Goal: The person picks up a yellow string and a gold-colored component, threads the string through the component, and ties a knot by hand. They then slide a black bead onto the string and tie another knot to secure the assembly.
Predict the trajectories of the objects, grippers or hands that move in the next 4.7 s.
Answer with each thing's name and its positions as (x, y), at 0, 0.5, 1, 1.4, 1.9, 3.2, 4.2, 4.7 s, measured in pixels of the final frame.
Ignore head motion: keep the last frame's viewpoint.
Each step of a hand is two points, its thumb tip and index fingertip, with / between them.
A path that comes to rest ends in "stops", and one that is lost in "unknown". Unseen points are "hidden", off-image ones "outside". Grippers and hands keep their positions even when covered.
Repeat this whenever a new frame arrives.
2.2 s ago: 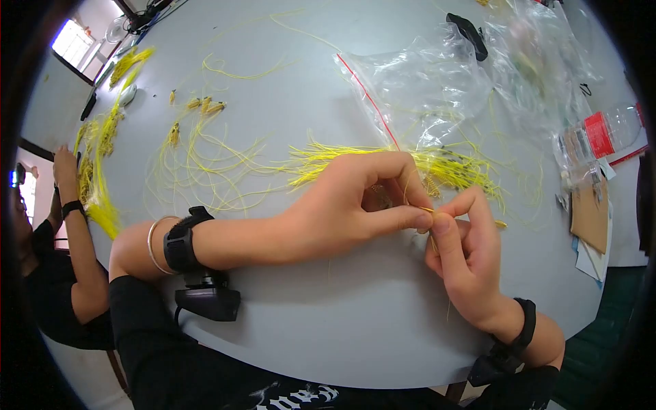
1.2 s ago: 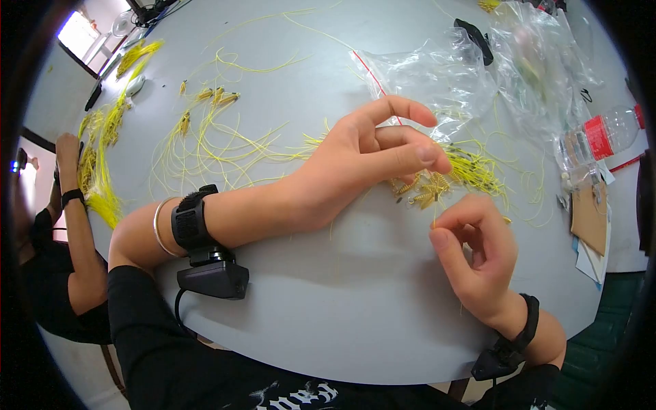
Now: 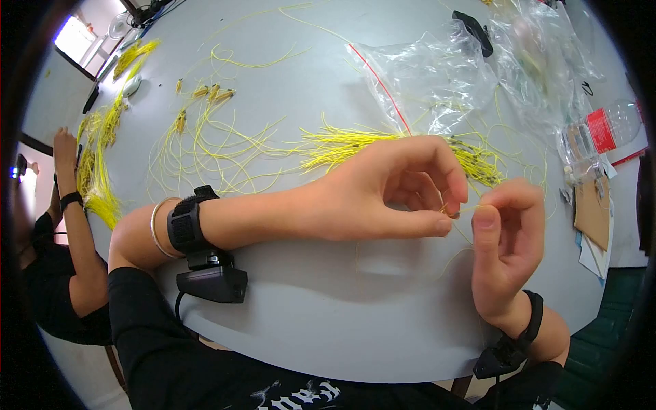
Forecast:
yellow string: (457, 228) (457, 187) (445, 214) (459, 213) (486, 204) (472, 194) (452, 206) (439, 193)
gold spring component: (447, 209) (431, 217) (427, 238) (430, 237) (424, 218) hidden (425, 227) (415, 199)
left hand: (447, 234)/(456, 201) (433, 201)/(451, 162) (439, 217)/(443, 185) (446, 215)/(451, 172) (442, 201)/(453, 124) (435, 223)/(453, 180) (438, 211)/(436, 178) (425, 180)/(436, 115)
right hand: (478, 210)/(490, 203) (494, 187)/(475, 167) (443, 207)/(444, 199) (464, 218)/(466, 206) (548, 197)/(521, 214) (549, 210)/(524, 186) (472, 206)/(463, 199) (509, 205)/(466, 188)

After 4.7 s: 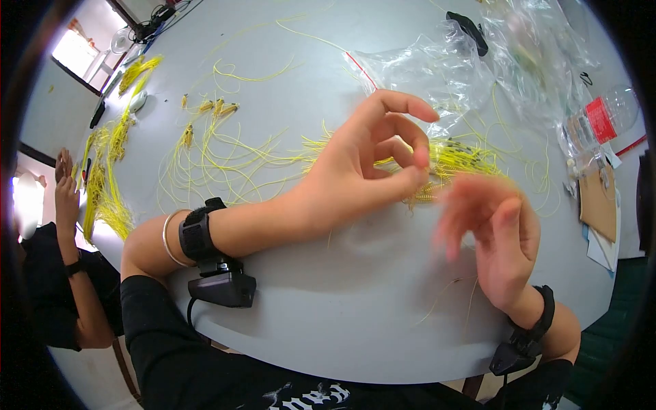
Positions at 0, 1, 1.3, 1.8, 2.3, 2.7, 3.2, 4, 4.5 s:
yellow string: (436, 195) (462, 211) (449, 213) (452, 220) (452, 211) (468, 186) (453, 197) (450, 249) (478, 275)
gold spring component: (412, 201) (416, 199) (417, 198) (406, 205) (395, 211) (410, 211) (430, 211) (434, 293) (446, 328)
left hand: (421, 182)/(428, 118) (421, 211)/(420, 208) (431, 219)/(411, 218) (426, 228)/(416, 229) (417, 224)/(395, 224) (425, 192)/(437, 185) (428, 200)/(429, 185) (429, 294)/(449, 291) (414, 356)/(464, 300)
right hand: (503, 202)/(459, 188) (461, 212)/(461, 202) (452, 215)/(455, 214) (458, 224)/(463, 226) (476, 209)/(483, 216) (501, 178)/(498, 169) (463, 200)/(462, 188) (450, 236)/(440, 231) (505, 173)/(502, 132)

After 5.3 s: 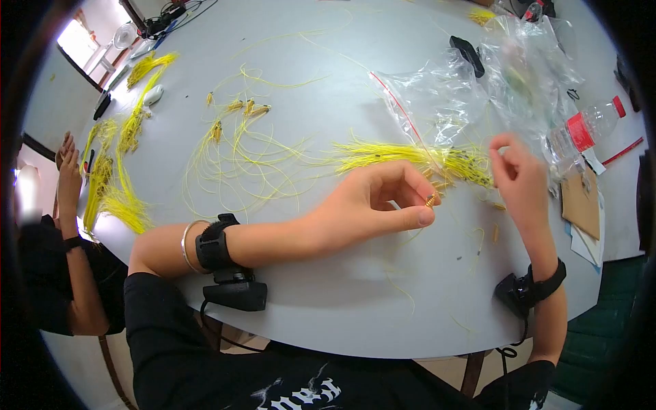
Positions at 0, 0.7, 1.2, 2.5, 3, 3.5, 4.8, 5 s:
yellow string: (428, 205) (432, 188) (441, 201) (434, 209) (441, 194) (436, 197) (446, 194) (440, 194)
gold spring component: (430, 202) (431, 194) (433, 188) (433, 201) (442, 198) (439, 218) hidden hidden
left hand: (428, 220)/(426, 203) (429, 201)/(429, 185) (428, 191)/(428, 179) (429, 207)/(431, 204) (426, 196)/(426, 191) (434, 202)/(428, 194) (429, 159)/(421, 167) (427, 156)/(420, 169)
right hand: (498, 159)/(497, 155) (502, 175)/(504, 166) (472, 192)/(475, 183) (442, 211)/(446, 202) (455, 198)/(453, 189) (442, 207)/(439, 209) (443, 208)/(445, 202) (443, 207)/(442, 191)

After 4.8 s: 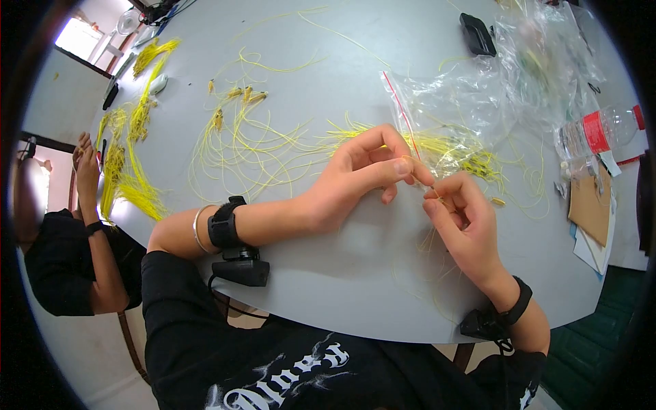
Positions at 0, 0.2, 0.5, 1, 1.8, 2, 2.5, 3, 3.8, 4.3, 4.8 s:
yellow string: (430, 193) (424, 192) (415, 195) (418, 189) (427, 187) (432, 171) (450, 177) (431, 177) (425, 192) (427, 188) (437, 194)
gold spring component: hidden hidden (415, 203) (437, 192) (422, 176) (420, 161) (436, 193) (406, 174) (423, 194) (432, 205) (440, 207)
left hand: (409, 160)/(404, 165) (408, 155)/(403, 166) (400, 146)/(396, 159) (421, 205)/(421, 173) (416, 182)/(406, 153) (410, 164)/(402, 147) (416, 180)/(414, 154) (404, 152)/(395, 135) (417, 188)/(410, 161) (420, 175)/(414, 142) (416, 207)/(427, 186)
right hand: (430, 203)/(433, 198) (430, 202)/(429, 187) (429, 205)/(432, 168) (435, 200)/(444, 166) (460, 188)/(450, 196) (473, 183)/(464, 187) (484, 177)/(472, 179) (461, 188)/(452, 189) (423, 204)/(426, 187) (435, 195)/(432, 190) (444, 190)/(440, 189)

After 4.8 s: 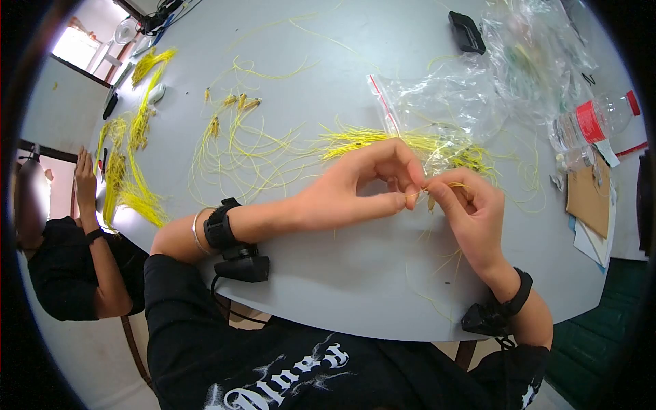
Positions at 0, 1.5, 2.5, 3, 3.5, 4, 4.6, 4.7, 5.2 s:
yellow string: (425, 190) (423, 187) (429, 205) (428, 205) (438, 201) (438, 201) (426, 181) (427, 177) (410, 190)
gold spring component: (430, 203) (417, 209) (416, 207) (412, 209) (419, 206) (417, 202) (405, 197) (405, 194) (400, 197)
left hand: (404, 203)/(414, 182) (414, 204)/(416, 165) (410, 190)/(408, 162) (408, 190)/(406, 162) (415, 199)/(423, 173) (402, 200)/(417, 182) (389, 197)/(405, 185) (391, 194)/(405, 181) (405, 188)/(406, 173)
right hand: (433, 186)/(430, 185) (444, 188)/(436, 168) (435, 183)/(434, 180) (432, 188)/(428, 181) (459, 188)/(462, 200) (452, 198)/(470, 196) (494, 158)/(474, 121) (494, 157)/(492, 112) (424, 197)/(418, 168)

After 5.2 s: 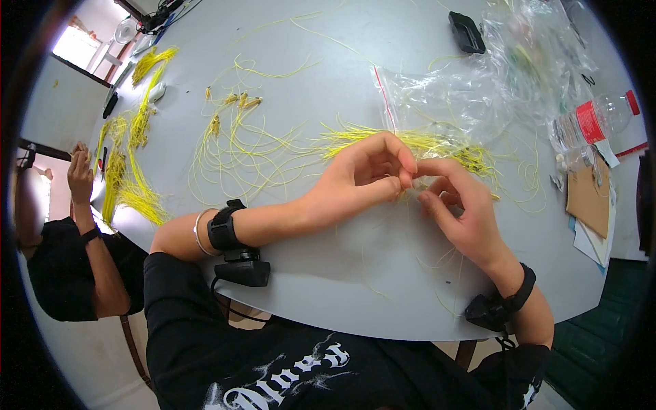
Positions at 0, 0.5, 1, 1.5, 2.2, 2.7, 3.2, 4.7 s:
yellow string: (412, 189) (413, 196) (418, 187) (418, 195) (420, 190) (417, 179) (442, 202) (425, 217)
gold spring component: (402, 195) (406, 191) (426, 203) (401, 205) (427, 201) (426, 201) (429, 205) (413, 217)
left hand: (407, 186)/(408, 171) (402, 182)/(404, 166) (403, 180)/(402, 162) (411, 191)/(410, 172) (411, 188)/(404, 188) (389, 144)/(384, 164) (419, 199)/(418, 198) (415, 211)/(417, 198)
right hand: (425, 195)/(420, 166) (426, 198)/(428, 183) (431, 191)/(439, 182) (417, 198)/(418, 185) (429, 189)/(434, 186) (447, 182)/(447, 188) (452, 197)/(446, 197) (435, 188)/(439, 188)

